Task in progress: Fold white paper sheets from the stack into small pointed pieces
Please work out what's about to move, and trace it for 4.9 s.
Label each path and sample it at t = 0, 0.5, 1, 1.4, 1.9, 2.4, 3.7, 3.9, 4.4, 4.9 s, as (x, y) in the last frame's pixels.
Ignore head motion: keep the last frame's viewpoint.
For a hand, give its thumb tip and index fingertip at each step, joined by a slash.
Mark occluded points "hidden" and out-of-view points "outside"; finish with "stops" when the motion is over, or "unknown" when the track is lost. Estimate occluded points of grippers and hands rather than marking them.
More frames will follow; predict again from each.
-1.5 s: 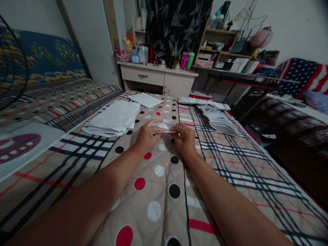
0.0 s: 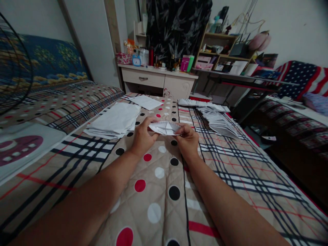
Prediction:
small folded white paper boat: (165, 128) (166, 131) (165, 132) (165, 131) (166, 127) (167, 132) (164, 131) (164, 132) (163, 137) (164, 136)
left hand: (159, 132)/(159, 121) (163, 134)/(162, 121) (163, 135)/(162, 131) (163, 134)/(160, 125) (165, 130)/(160, 126) (158, 131)/(159, 128) (164, 134)/(163, 130) (164, 134)/(163, 131) (162, 137)/(164, 136) (164, 137)/(164, 137)
right hand: (175, 134)/(176, 135) (169, 135)/(173, 132) (168, 136)/(170, 130) (167, 136)/(171, 127) (169, 132)/(176, 121) (168, 135)/(169, 131) (169, 133)/(169, 132) (168, 133)/(168, 129) (168, 137)/(166, 137) (167, 137)/(168, 137)

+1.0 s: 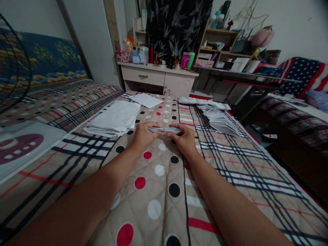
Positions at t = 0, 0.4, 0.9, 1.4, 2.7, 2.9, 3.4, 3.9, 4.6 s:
left hand: (163, 133)/(162, 128) (163, 132)/(160, 123) (165, 128)/(160, 124) (158, 129)/(160, 126) (164, 132)/(163, 127) (164, 132)/(163, 128) (162, 135)/(164, 134) (164, 135)/(164, 135) (166, 134)/(164, 124)
right hand: (168, 134)/(170, 128) (167, 133)/(171, 125) (169, 129)/(176, 119) (168, 133)/(169, 129) (169, 130)/(169, 130) (168, 131)/(168, 127) (168, 134)/(166, 134) (167, 135)/(168, 135) (167, 133)/(170, 133)

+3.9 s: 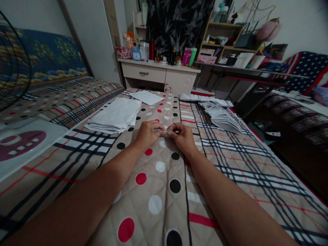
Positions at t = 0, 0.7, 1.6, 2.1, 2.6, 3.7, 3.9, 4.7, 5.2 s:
small folded white paper boat: (165, 131) (164, 130) (164, 135) (165, 139) (166, 134) (166, 131) stops
left hand: (165, 132)/(165, 132) (167, 130)/(165, 120) (163, 128)/(164, 131) (168, 133)/(162, 139) (166, 130)/(164, 129) (159, 130)/(159, 127) (160, 131)/(161, 125) (159, 129)/(161, 123) (158, 129)/(164, 120)
right hand: (168, 132)/(169, 132) (168, 130)/(171, 130) (169, 131)/(169, 132) (169, 133)/(166, 134) (172, 129)/(172, 131) (175, 130)/(175, 130) (174, 129)/(174, 130) (172, 128)/(171, 131) (175, 129)/(172, 130)

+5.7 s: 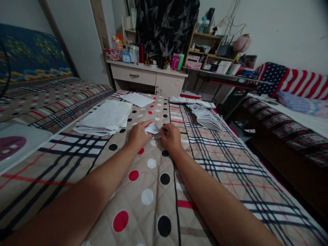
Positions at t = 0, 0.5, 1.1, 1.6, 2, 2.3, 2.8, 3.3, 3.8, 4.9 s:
small folded white paper boat: (153, 128) (199, 129) (210, 124) (209, 125) (208, 125) hidden hidden hidden hidden hidden
left hand: (153, 134)/(153, 121) (156, 130)/(156, 121) (154, 131)/(157, 126) (152, 132)/(157, 128) (149, 129)/(153, 124) (116, 133)/(124, 119) (115, 130)/(118, 121) (113, 130)/(117, 121) (116, 123)/(110, 123) (120, 131)/(111, 131)
right hand: (163, 132)/(160, 131) (206, 129)/(206, 129) (216, 126)/(216, 125) unknown

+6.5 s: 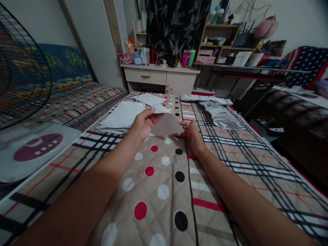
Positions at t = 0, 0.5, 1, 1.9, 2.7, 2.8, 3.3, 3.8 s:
white paper sheet with faint print: (165, 121) (172, 114) (172, 118) (172, 123) (172, 130) (173, 132) (172, 142) (170, 130)
right hand: (192, 120)/(177, 124) (176, 133)/(185, 115) (186, 126)/(208, 110) (183, 128)/(180, 130) (184, 126)/(181, 126) (185, 125)/(181, 127) (180, 128)/(181, 133) (183, 127)/(189, 119)

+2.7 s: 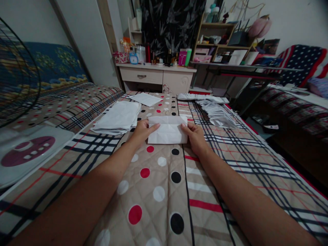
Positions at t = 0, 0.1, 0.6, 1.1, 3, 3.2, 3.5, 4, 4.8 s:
white paper sheet with faint print: (168, 130) (169, 131) (168, 142) (166, 130) (171, 128) (171, 127) (171, 127) (170, 130) (171, 132)
left hand: (162, 124)/(159, 124) (161, 123)/(159, 126) (167, 130)/(163, 131) (157, 124)/(156, 120) (164, 132)/(162, 133) (166, 128)/(163, 127) (168, 131)/(164, 127) (166, 126)/(163, 128) (165, 125)/(161, 129)
right hand: (180, 125)/(177, 125) (181, 124)/(178, 126) (176, 128)/(177, 133) (179, 126)/(185, 118) (176, 131)/(176, 134) (176, 131)/(176, 132) (180, 125)/(178, 130) (179, 127)/(183, 130) (182, 125)/(187, 129)

